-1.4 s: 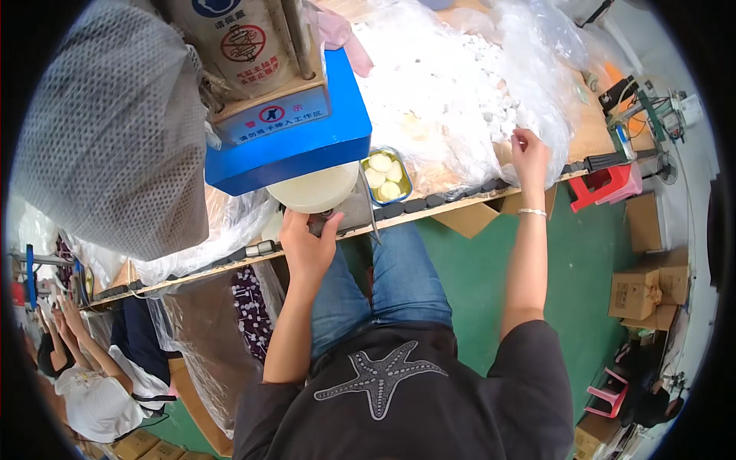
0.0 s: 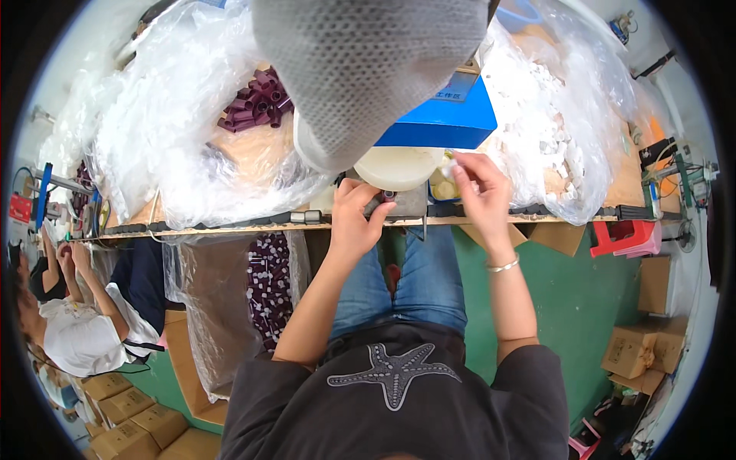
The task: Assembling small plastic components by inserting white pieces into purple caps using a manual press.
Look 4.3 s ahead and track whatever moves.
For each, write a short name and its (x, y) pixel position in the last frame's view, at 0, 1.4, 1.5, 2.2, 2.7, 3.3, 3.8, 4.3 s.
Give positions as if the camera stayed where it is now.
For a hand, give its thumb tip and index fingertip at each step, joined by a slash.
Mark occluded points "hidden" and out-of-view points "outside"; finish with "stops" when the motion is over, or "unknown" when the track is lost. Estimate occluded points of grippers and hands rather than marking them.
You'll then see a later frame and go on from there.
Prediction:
purple cap: hidden hidden hidden hidden (250, 145) (385, 198) (386, 197) (378, 200)
white plastic insert: (450, 166) (392, 192) hidden hidden hidden hidden hidden hidden
white plastic insert: hidden hidden hidden (404, 192) (387, 196) hidden hidden hidden
left hand: (390, 205)/(387, 188) (391, 201)/(386, 185) (388, 197)/(380, 178) (264, 127)/(271, 105) (253, 153)/(250, 134) (396, 207)/(389, 188) (393, 204)/(391, 188) (389, 213)/(383, 185)
right hand: (456, 169)/(454, 155) (491, 139)/(492, 136) (486, 143)/(492, 134) (412, 186)/(414, 173) (383, 205)/(392, 195) (438, 234)/(445, 212) (437, 243)/(442, 224) (566, 171)/(570, 164)

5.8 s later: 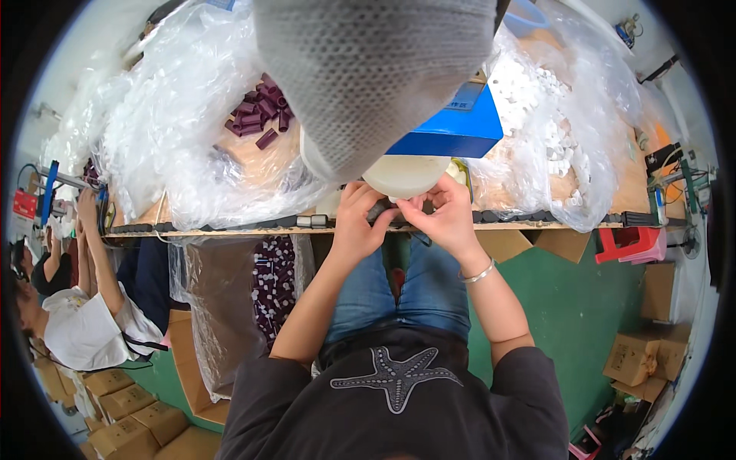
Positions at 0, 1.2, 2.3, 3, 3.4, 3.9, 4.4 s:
purple cap: hidden hidden hidden hidden (301, 171) (352, 194) (351, 199)
white plastic insert: hidden hidden hidden (511, 154) (479, 170) (422, 199) (394, 200)
left hand: (393, 211)/(392, 192) (392, 212)/(389, 189) (272, 265)/(263, 267) (267, 144)/(262, 127) (301, 183)/(300, 157) (355, 206)/(354, 183) (356, 209)/(356, 187)
right hand: (400, 203)/(404, 184) (509, 162)/(512, 151) (488, 149)/(488, 139) (522, 157)/(522, 147) (511, 205)/(516, 190) (431, 202)/(432, 189) (400, 206)/(401, 199)

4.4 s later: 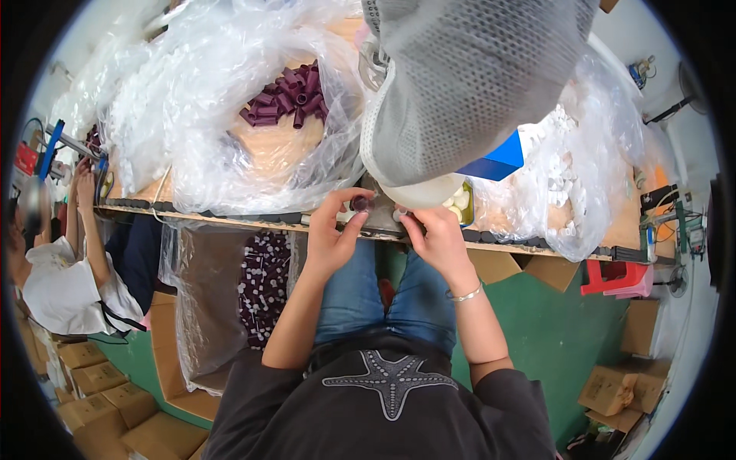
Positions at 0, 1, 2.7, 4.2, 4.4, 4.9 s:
purple cap: (360, 205) (389, 209) (391, 213) hidden hidden hidden
left hand: (363, 215)/(366, 194) (396, 218)/(397, 200) (398, 221)/(400, 202) (249, 274)/(240, 266) (280, 177)/(273, 169) (290, 144)/(289, 127)
right hand: (405, 218)/(407, 211) (522, 238)/(526, 229) (406, 211)/(411, 195) (403, 214)/(411, 207) (399, 216)/(408, 211) (400, 219)/(399, 209)

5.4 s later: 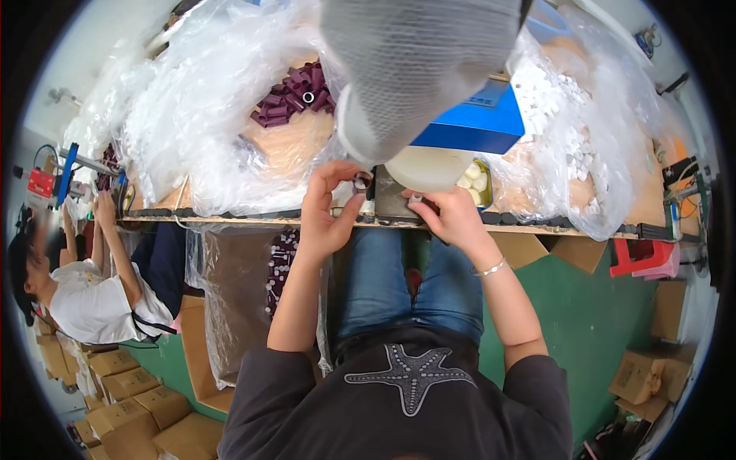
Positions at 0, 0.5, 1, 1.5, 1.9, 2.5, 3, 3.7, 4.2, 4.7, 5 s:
purple cap: (362, 182) (407, 198) (408, 204) (401, 203) (416, 200) (415, 199) (412, 201) (388, 208) (369, 213) hidden hidden
white plastic insert: hidden hidden hidden hidden hidden (480, 168) (419, 196) (394, 202) (378, 206) hidden hidden
left hand: (357, 195)/(354, 175) (416, 207)/(414, 191) (423, 206)/(415, 193) (417, 207)/(407, 190) (420, 209)/(413, 188) (418, 207)/(414, 189) (416, 207)/(413, 189) (396, 214)/(386, 187) (372, 223)/(369, 206) (309, 132)/(307, 118) (322, 125)/(320, 111)
right hand: (413, 207)/(412, 197) (487, 234)/(490, 214) (511, 238)/(513, 225) (585, 185)/(589, 178) (581, 170)/(586, 182) (472, 186)/(474, 183) (429, 192)/(432, 174) (514, 151)/(517, 147) (513, 137)/(523, 133) (423, 200)/(421, 192) (419, 203)/(418, 196)

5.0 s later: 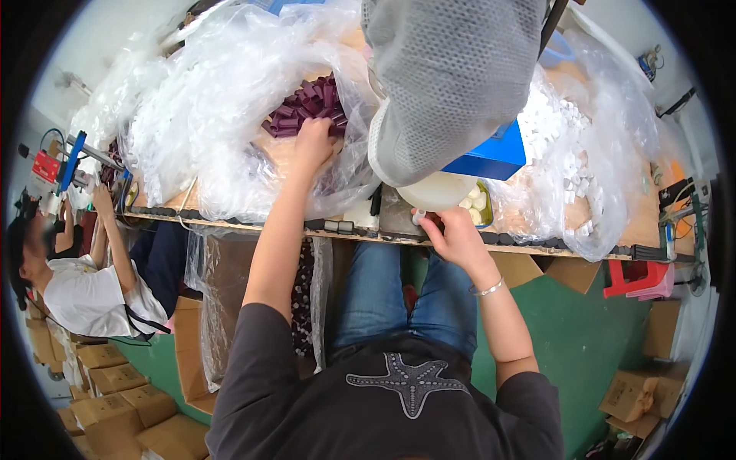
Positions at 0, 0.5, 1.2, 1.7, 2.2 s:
purple cap: hidden (362, 197) (409, 218) (416, 214) (417, 214)
left hand: (334, 138)/(334, 124) (369, 204)/(371, 183) (423, 226)/(418, 211) (420, 223)/(421, 205) (421, 223)/(421, 205)
right hand: (424, 221)/(424, 213) (444, 228)/(449, 209) (519, 159)/(519, 153) (576, 197)/(576, 193) (540, 198)/(541, 192)

